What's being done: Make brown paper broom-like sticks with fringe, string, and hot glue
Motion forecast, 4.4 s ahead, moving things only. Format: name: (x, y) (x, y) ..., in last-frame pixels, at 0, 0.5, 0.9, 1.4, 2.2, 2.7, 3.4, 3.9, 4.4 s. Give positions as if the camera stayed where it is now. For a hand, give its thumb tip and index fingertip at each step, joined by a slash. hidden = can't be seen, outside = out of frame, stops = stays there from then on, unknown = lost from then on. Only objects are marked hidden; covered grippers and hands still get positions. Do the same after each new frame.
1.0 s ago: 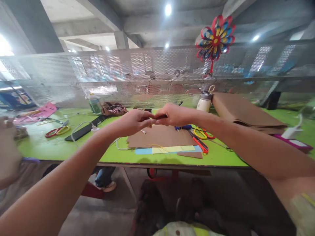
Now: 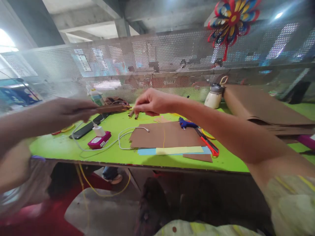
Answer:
pleated brown paper with yellow string: (103, 109) (169, 134) (168, 136) (171, 135) stops
left hand: (70, 115)/(75, 113) (167, 135)/(166, 138) (168, 135)/(167, 137) (169, 136)/(168, 137) stops
right hand: (134, 110)/(137, 116) (201, 136)/(203, 141) (199, 130)/(197, 129) (179, 139)/(178, 141) (182, 147)/(181, 144) (184, 142)/(183, 144) (185, 142)/(186, 147) (185, 137)/(186, 140) (183, 137)/(184, 139)

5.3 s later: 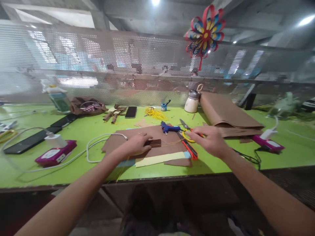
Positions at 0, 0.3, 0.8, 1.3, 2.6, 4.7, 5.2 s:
large brown paper sheet: (148, 136) (148, 136) (148, 136) (148, 136) (145, 137) (128, 146) (129, 144)

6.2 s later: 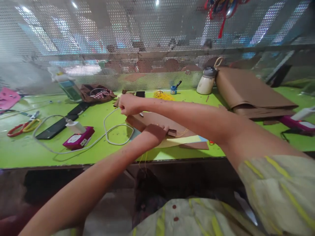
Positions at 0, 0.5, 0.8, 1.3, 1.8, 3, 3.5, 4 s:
long brown paper strip: hidden hidden hidden hidden hidden (149, 141) (156, 181) (148, 174)
large brown paper sheet: (160, 122) (160, 120) (160, 119) (165, 117) (165, 116) (162, 119) (161, 125) (161, 127)
right hand: (125, 111)/(127, 113) (152, 106)/(155, 112) (166, 130)/(165, 131) (153, 127)/(151, 128) (154, 125)/(153, 126) (164, 138)/(165, 140) (178, 180)/(182, 182) (171, 166)/(166, 164)

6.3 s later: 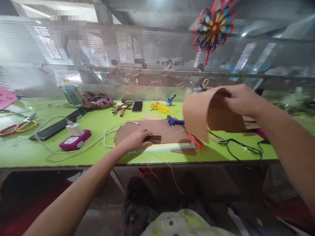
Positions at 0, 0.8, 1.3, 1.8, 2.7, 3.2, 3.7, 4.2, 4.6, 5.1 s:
pleated brown paper with yellow string: (153, 139) (151, 136) (142, 132) (133, 128) stops
long brown paper strip: (213, 105) (160, 125) (162, 127) (176, 124) (165, 141) (167, 143) (167, 136) (167, 120) (164, 126) (167, 134)
left hand: (153, 143)/(154, 136) (149, 139)/(150, 135) (145, 141)/(145, 136) (130, 130)/(130, 128) (146, 146)/(150, 141) (141, 150)/(146, 147) (134, 143)/(143, 139) (127, 127)/(134, 122) (129, 136)/(129, 133) (126, 143)/(133, 142)
right hand: (218, 96)/(210, 94) (176, 125)/(169, 122) (184, 127)/(177, 120) (187, 126)/(179, 115) (190, 143)/(183, 139) (199, 145)/(191, 142) (202, 138)/(195, 136) (207, 119)/(203, 115) (205, 130)/(200, 129) (208, 135)/(203, 134)

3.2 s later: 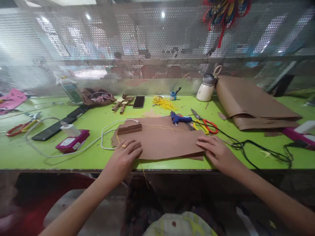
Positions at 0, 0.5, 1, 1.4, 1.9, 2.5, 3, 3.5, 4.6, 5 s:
long brown paper strip: (167, 146) (167, 138) (166, 120) (163, 128) (167, 137) (172, 144) (198, 131) (251, 89) (173, 131) (177, 145)
large brown paper sheet: (155, 127) (155, 127) (155, 127) (155, 127) (155, 127) (155, 127) (155, 127) (156, 131) (136, 134) (155, 127)
left hand: (137, 154)/(144, 150) (130, 147)/(139, 141) (119, 130)/(126, 124) (122, 140)/(121, 137) (120, 147)/(126, 146) (133, 148)/(138, 150) (151, 147)/(154, 140) (147, 143)/(155, 143) (149, 130)/(149, 133) (148, 131)/(146, 134)
right hand: (206, 149)/(196, 144) (210, 141)/(202, 138) (218, 119)/(213, 113) (214, 132)/(208, 131) (218, 138)/(211, 137) (189, 150)/(180, 144) (214, 128)/(204, 122) (252, 109)/(247, 93) (179, 137)/(166, 123) (185, 148)/(178, 141)

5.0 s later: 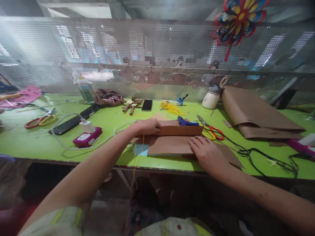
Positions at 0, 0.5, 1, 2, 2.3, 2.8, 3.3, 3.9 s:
long brown paper strip: (187, 146) (170, 145) (165, 144) hidden hidden hidden hidden hidden
red-orange utility knife: (217, 146) (217, 146) (217, 146) (207, 138) (205, 137) (206, 128) (210, 125) (212, 127)
blue hot glue gun: (187, 123) (187, 123) (187, 123) (187, 123) (187, 123) (187, 123) (188, 117) (188, 116)
left hand: (159, 132)/(157, 134) (159, 130)/(157, 133) (156, 139)/(158, 140) (157, 148)/(161, 142) (155, 148)/(161, 143) (155, 149)/(161, 143) (154, 150)/(161, 145) (155, 154)/(163, 148)
right hand: (195, 150)/(188, 143) (167, 148)/(164, 142) (170, 151)/(166, 148) (202, 146)/(195, 146) (212, 142)/(205, 137) (211, 133)/(207, 132) (213, 128)/(212, 127) (194, 138)/(191, 136)

